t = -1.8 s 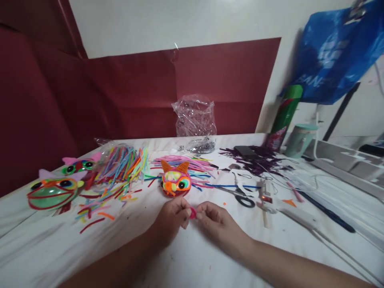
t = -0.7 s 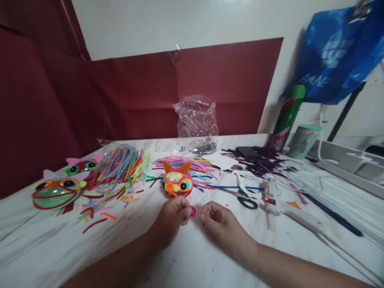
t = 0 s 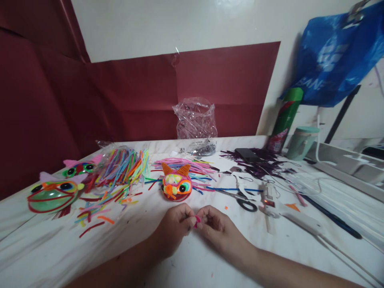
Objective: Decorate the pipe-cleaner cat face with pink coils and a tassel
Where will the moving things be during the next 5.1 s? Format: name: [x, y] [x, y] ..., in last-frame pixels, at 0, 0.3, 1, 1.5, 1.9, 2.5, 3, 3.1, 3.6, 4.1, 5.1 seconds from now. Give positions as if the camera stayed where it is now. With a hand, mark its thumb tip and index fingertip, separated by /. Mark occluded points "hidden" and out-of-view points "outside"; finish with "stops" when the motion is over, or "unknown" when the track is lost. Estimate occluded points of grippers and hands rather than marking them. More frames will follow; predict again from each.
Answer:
right hand: [196, 220]/[198, 223] [195, 221]/[200, 226] [196, 218]/[199, 223] [199, 223]/[202, 226] [200, 221]/[202, 225] [201, 212]/[199, 218] [197, 219]/[199, 225] [198, 217]/[201, 224] [204, 221]/[201, 214] [205, 225]/[202, 226] [200, 218]/[198, 219]

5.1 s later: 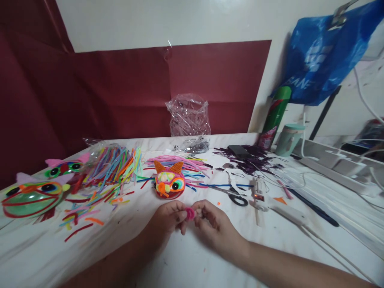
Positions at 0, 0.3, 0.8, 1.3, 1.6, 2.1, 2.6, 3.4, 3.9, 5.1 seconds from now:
pink pipe-cleaner coil: [190, 214] [190, 221] [190, 215] [189, 215] [189, 216] [188, 213] [187, 214] [192, 221] stops
left hand: [189, 213]/[188, 218] [190, 217]/[188, 222] [189, 215]/[187, 220] [187, 216]/[189, 221] [188, 217]/[187, 223] [186, 214]/[185, 220] [188, 213]/[183, 222] [196, 222]/[186, 230] [196, 221]/[186, 228] [192, 219]/[192, 224]
right hand: [193, 215]/[191, 216] [190, 220]/[190, 223] [192, 209]/[193, 219] [191, 211]/[194, 223] [192, 210]/[194, 221] [192, 211]/[194, 221] [202, 218]/[200, 219] [267, 163]/[266, 160] [256, 172]/[254, 168] [196, 207]/[191, 212]

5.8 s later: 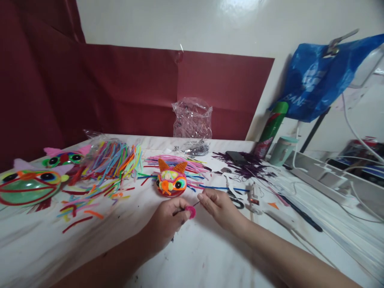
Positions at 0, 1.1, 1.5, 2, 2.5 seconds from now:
dark purple tassel: [179, 214] [174, 239] [172, 239] [175, 234] [174, 236]
right hand: [198, 195]/[208, 210] [194, 201]/[203, 217] [202, 190]/[201, 205] [236, 183]/[232, 184] [273, 214]/[266, 208]

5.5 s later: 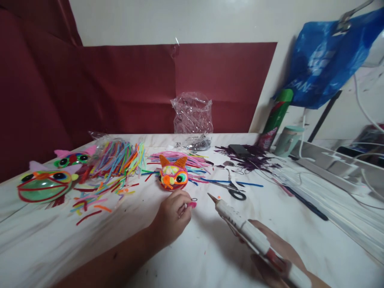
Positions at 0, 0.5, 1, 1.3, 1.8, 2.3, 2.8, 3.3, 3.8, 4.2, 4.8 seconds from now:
pink pipe-cleaner coil: [192, 205] [189, 199] [190, 204] [189, 205] [186, 205] [189, 207] [180, 192] [184, 196] [185, 197] [186, 198] [185, 195]
dark purple tassel: [182, 210] [176, 203] [174, 227] [175, 230] [169, 229] [172, 230] [196, 204] [184, 229] stops
white hot glue gun: hidden [308, 175] [282, 187] [282, 196] stops
left hand: [188, 204]/[193, 208] [188, 200]/[189, 203] [191, 203]/[189, 205] [189, 208]/[189, 205] [186, 206]/[186, 208] [189, 207]/[188, 210] [181, 191]/[182, 193] [185, 195]/[185, 201] [185, 197]/[186, 202] [185, 199]/[188, 204] [185, 194]/[187, 200]

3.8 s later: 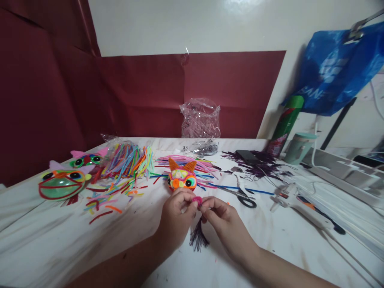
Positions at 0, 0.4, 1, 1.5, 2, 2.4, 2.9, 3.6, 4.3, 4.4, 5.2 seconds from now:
dark purple tassel: [199, 234] [198, 233] [199, 232] [199, 231] [199, 231] [200, 231] [200, 232] [198, 227] stops
right hand: [199, 206]/[202, 214] [199, 207]/[202, 216] [201, 206]/[202, 213] [201, 205]/[203, 213] [201, 205]/[203, 212] [201, 204]/[203, 214] [200, 205]/[204, 215] [207, 201]/[207, 205] [206, 200]/[207, 203] [203, 202]/[206, 203] [205, 200]/[203, 201]

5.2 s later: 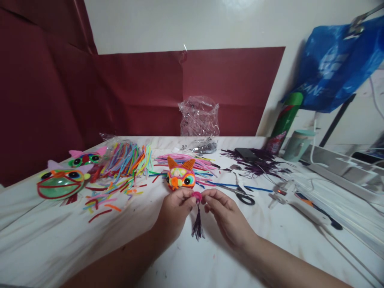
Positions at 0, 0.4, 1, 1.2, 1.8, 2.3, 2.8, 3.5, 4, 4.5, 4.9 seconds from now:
pink pipe-cleaner coil: [197, 196] [199, 197] [188, 188] [190, 191] [207, 255] [197, 208] [196, 202] [196, 202] [202, 211] [207, 226] [192, 200]
dark purple tassel: [198, 223] [199, 225] [185, 211] [189, 212] [191, 220] [193, 226] [191, 225] [210, 235] [211, 237] [214, 247] [204, 230]
pipe-cleaner cat face with orange ears: [181, 176] [181, 176] [181, 176] [181, 176] [181, 176] [181, 176] [181, 176] [181, 176] [181, 176] [172, 176] [164, 176]
left hand: [197, 197]/[199, 202] [197, 198]/[197, 209] [189, 188]/[185, 200] [192, 190]/[189, 201] [206, 267]/[209, 259] [202, 208]/[197, 217] [199, 201]/[195, 210] [199, 200]/[193, 211] [204, 210]/[200, 218] [209, 228]/[205, 233] [196, 199]/[192, 208]
right hand: [203, 197]/[201, 199] [197, 203]/[199, 212] [223, 187]/[218, 191] [235, 191]/[231, 195] unknown

